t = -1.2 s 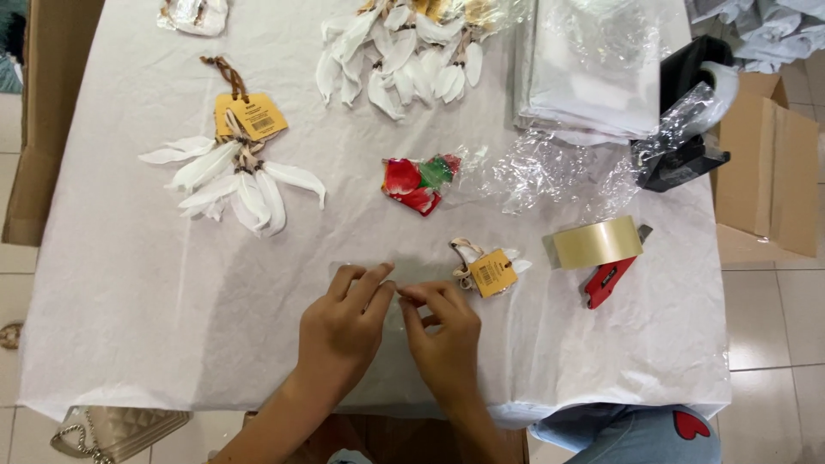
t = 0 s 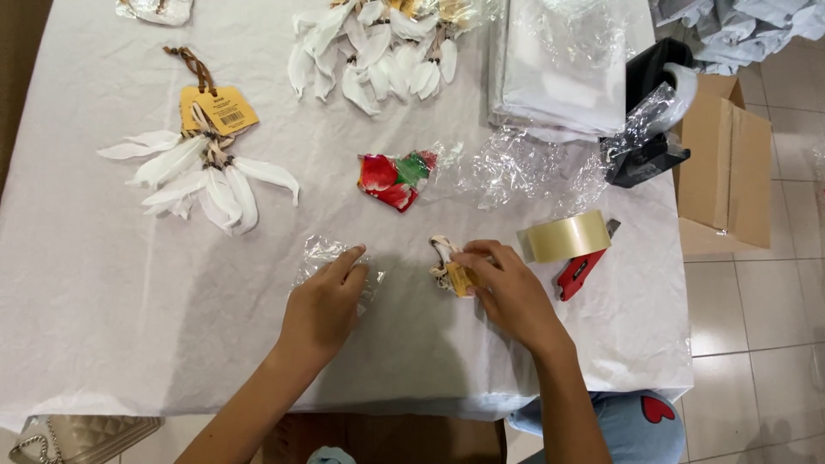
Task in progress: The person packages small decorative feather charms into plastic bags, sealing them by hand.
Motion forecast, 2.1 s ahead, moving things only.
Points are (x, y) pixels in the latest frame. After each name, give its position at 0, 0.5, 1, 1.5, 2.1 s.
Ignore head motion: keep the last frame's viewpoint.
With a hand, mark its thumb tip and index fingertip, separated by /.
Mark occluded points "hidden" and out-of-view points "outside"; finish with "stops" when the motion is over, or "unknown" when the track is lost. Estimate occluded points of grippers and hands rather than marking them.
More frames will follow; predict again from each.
small white feather charm with yellow tag: (455, 269) (466, 278) (436, 306) (436, 303) (415, 345)
left hand: (345, 283)/(359, 275) (367, 279)/(371, 271) (424, 325)/(425, 281) (422, 315)/(426, 291) (410, 320)/(434, 292)
right hand: (472, 288)/(457, 261) (471, 297)/(474, 270) (443, 310)/(447, 293) (444, 308)/(442, 303) (420, 372)/(409, 371)

